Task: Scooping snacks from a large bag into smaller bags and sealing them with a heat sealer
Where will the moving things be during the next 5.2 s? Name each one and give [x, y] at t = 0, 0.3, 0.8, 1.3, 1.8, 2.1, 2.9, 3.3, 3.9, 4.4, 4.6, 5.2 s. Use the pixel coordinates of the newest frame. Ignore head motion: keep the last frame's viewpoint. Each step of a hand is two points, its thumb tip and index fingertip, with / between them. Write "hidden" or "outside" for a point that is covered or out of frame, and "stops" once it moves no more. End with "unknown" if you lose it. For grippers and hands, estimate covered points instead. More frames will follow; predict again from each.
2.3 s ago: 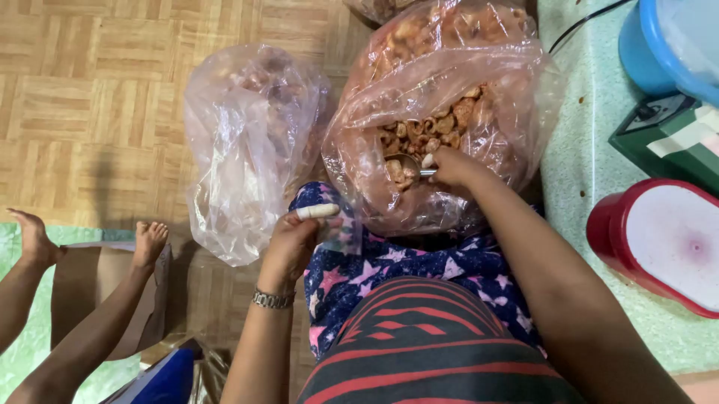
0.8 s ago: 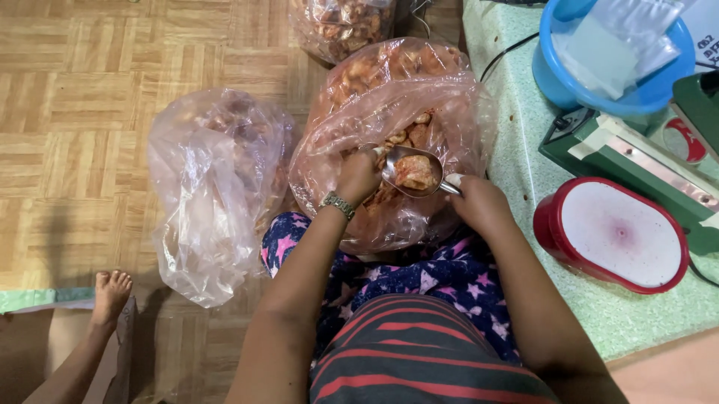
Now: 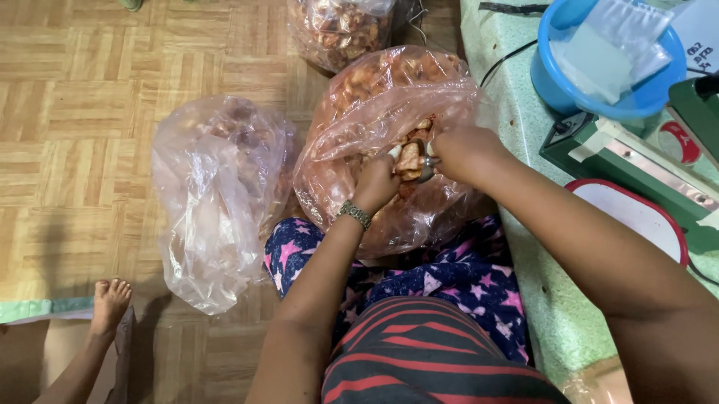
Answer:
metal scoop: [418, 162] [426, 164] [425, 167] [412, 156] [381, 175] stops
small clear plastic bag: [399, 177] [410, 171] [412, 169] [373, 170] [379, 172] [398, 174] [414, 199] [419, 237] [365, 219] [327, 215] [322, 222] [328, 229]
left hand: [395, 178]/[393, 173] [415, 177]/[413, 168] [411, 176]/[408, 169] [371, 164]/[361, 167] [373, 159]/[367, 163] [375, 146]/[364, 110] [426, 193]/[438, 152] [354, 251]/[398, 229] [347, 236]/[347, 218] [310, 231]/[313, 212] [305, 236]/[305, 219] [311, 247]/[314, 228]
right hand: [439, 170]/[448, 163] [451, 147]/[455, 144] [442, 141]/[444, 154] [428, 177]/[438, 173] [390, 184]/[383, 149] [405, 171]/[405, 134] [418, 171]/[424, 126] [451, 192]/[463, 158] [396, 212]/[391, 198] [403, 174]/[410, 164] [402, 136]/[405, 151] [408, 144]/[412, 135]

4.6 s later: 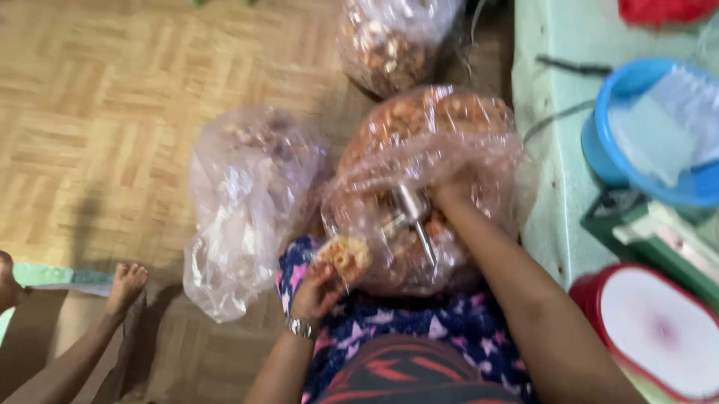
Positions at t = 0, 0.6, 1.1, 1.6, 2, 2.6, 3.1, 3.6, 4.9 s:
small clear plastic bag: [351, 252] [356, 261] [349, 244] [400, 240] [418, 260] [488, 256] [654, 344] outside outside
handful of snack pieces: hidden hidden [450, 198] [488, 248] [459, 271] [497, 256] [681, 333] outside outside
left hand: [332, 265]/[335, 246] [336, 276]/[341, 257] [335, 250]/[328, 246] [369, 250]/[373, 228] [386, 261]/[393, 235] [457, 256]/[466, 231] [557, 329]/[622, 280] outside [660, 215]/[665, 169]
right hand: [442, 176]/[443, 191] [448, 186]/[453, 178] [444, 212]/[451, 203] [505, 276]/[504, 252] [489, 285]/[471, 265] [554, 286]/[550, 255] outside outside outside

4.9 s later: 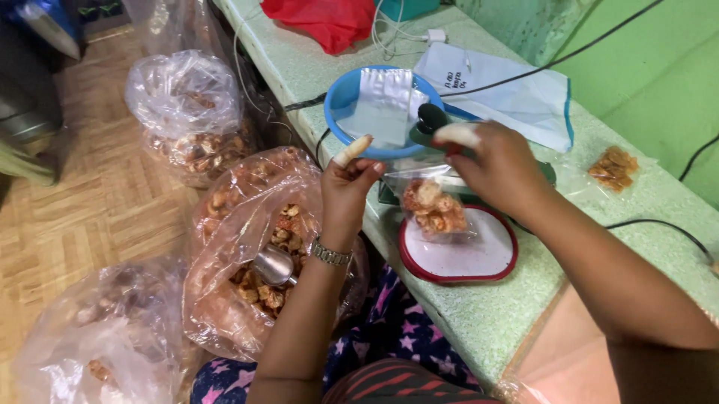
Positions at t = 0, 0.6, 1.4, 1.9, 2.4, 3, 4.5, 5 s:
small clear plastic bag: [433, 202] [439, 207] [470, 209] [470, 209] [470, 209] [470, 209] [458, 207] [491, 245]
handful of snack pieces: [425, 194] [428, 192] [465, 190] [465, 190] [465, 190] [465, 190] [457, 192] [486, 225]
left hand: [383, 166]/[365, 136] [388, 173]/[387, 148] [428, 152]/[445, 139] [447, 126]/[441, 114] [469, 86]/[450, 121] [461, 78]/[461, 106] [453, 170]/[427, 147] [440, 203]/[425, 179]
right hand: [449, 161]/[438, 143] [438, 147]/[433, 146] [476, 155]/[461, 154] [474, 143]/[477, 144] [481, 144]/[481, 150] [479, 141]/[479, 145] [522, 182]/[523, 160] [493, 248]/[492, 221]

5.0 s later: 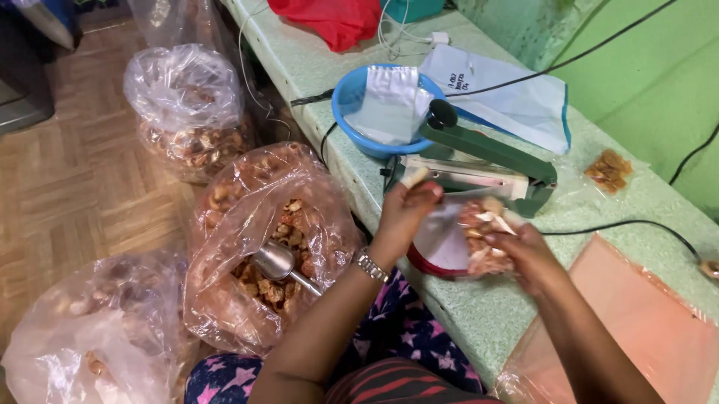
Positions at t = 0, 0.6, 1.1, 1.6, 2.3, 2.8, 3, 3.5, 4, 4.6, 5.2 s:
metal scoop: [279, 263] [279, 263] [279, 263] [279, 263] [279, 263] [279, 263] [279, 263] [276, 247] [276, 238] [304, 243] [298, 262]
small clear plastic bag: hidden hidden [396, 113] [325, 204] [280, 240] [274, 249] [241, 275] [207, 306] [179, 312] [221, 310] [224, 309]
left hand: [440, 191]/[426, 170] [427, 135]/[421, 137] [393, 127]/[399, 102] [322, 212]/[318, 186] [282, 252]/[268, 261] [278, 258]/[268, 265] [232, 279]/[236, 279] [197, 313]/[192, 295] [180, 328]/[160, 301] [214, 314]/[206, 283] [211, 315]/[208, 286]

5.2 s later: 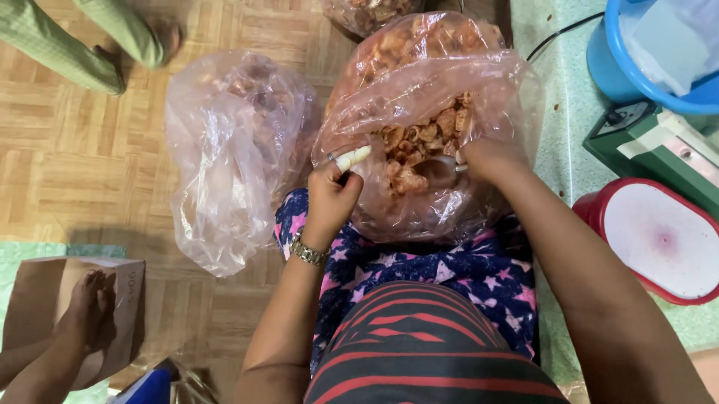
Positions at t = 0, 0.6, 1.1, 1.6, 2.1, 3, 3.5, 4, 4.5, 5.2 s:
metal scoop: [438, 171] [433, 168] [405, 176] [386, 173] [415, 158] [455, 163] [442, 157] [440, 158] [438, 158] [403, 159]
small clear plastic bag: [371, 180] [371, 176] [367, 174] [363, 171] [370, 151] [410, 156] [412, 160] [412, 165] [396, 144] [414, 149]
left hand: [356, 178]/[367, 149] [360, 179]/[371, 151] [351, 173]/[358, 161] [358, 168]/[356, 169] [360, 151]/[351, 157] [406, 157]/[405, 146] [406, 158]/[406, 147] [407, 168]/[412, 157] [381, 150]/[382, 130] [420, 138]/[412, 138]
right hand: [480, 172]/[478, 169] [459, 181]/[461, 178] [434, 193]/[432, 179] [399, 182]/[406, 179] [415, 186]/[423, 176] [482, 194]/[487, 177] [469, 177]/[477, 171] [454, 167]/[471, 165] [449, 182]/[457, 174] [427, 170]/[434, 120]

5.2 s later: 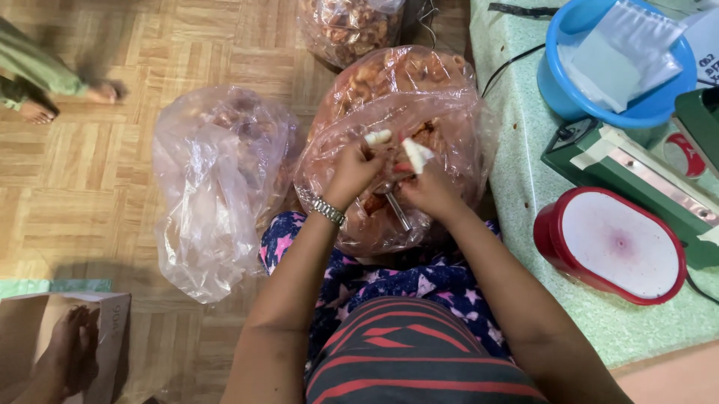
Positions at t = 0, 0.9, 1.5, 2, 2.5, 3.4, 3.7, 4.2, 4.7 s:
small clear plastic bag: [389, 171] [420, 196] [335, 177] [320, 189] [314, 185] [335, 181] [384, 176] [447, 185] [463, 190]
golden snack piece: hidden hidden hidden hidden hidden [365, 171] [447, 152] [494, 177] [511, 177]
left hand: [392, 160]/[386, 161] [435, 193]/[443, 144] [340, 208]/[326, 160] [326, 214]/[307, 170] [323, 212]/[303, 171] [342, 209]/[322, 166] [379, 205]/[365, 182] [421, 216]/[410, 200] [432, 220]/[435, 181]
right hand: [403, 190]/[405, 144] [435, 165]/[438, 110] [429, 161]/[427, 145] [372, 186]/[377, 179] [342, 193]/[342, 187] [355, 183]/[361, 156] [447, 164]/[482, 124] [492, 196]/[535, 141] [512, 192]/[550, 141]

